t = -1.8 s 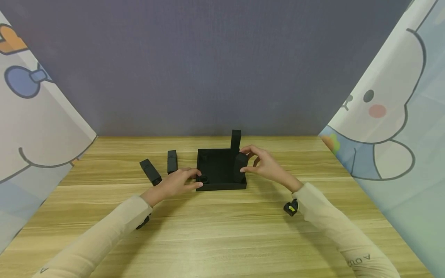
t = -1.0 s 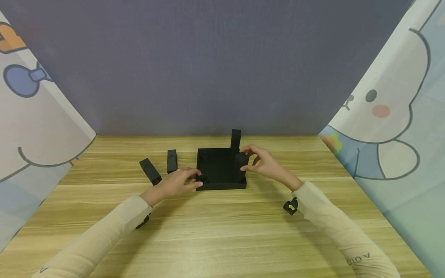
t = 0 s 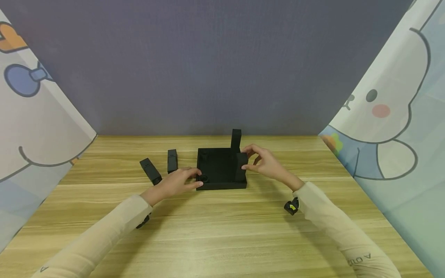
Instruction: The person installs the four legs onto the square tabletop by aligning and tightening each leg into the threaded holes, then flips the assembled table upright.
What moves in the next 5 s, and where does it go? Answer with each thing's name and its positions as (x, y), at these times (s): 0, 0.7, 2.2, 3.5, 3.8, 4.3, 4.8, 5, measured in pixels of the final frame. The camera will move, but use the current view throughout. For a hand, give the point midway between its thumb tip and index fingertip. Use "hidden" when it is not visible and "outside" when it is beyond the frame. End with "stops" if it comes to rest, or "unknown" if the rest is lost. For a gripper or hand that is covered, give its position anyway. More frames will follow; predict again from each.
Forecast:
left hand: (199, 182) (200, 182) (200, 182) (199, 183) (199, 182) (198, 178) (187, 160) (183, 158)

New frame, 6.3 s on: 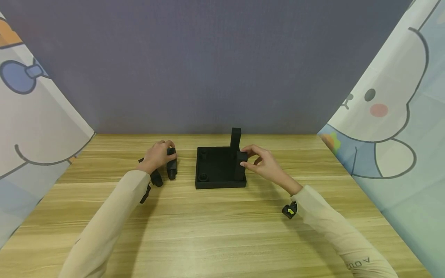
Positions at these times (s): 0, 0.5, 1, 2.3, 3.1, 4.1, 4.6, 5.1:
black square table leg: (172, 163) (171, 163) (172, 163) (170, 163) (171, 162) (171, 161) (172, 157) (178, 151)
left hand: (172, 153) (173, 152) (173, 152) (172, 150) (173, 148) (171, 148) (171, 146) (175, 141)

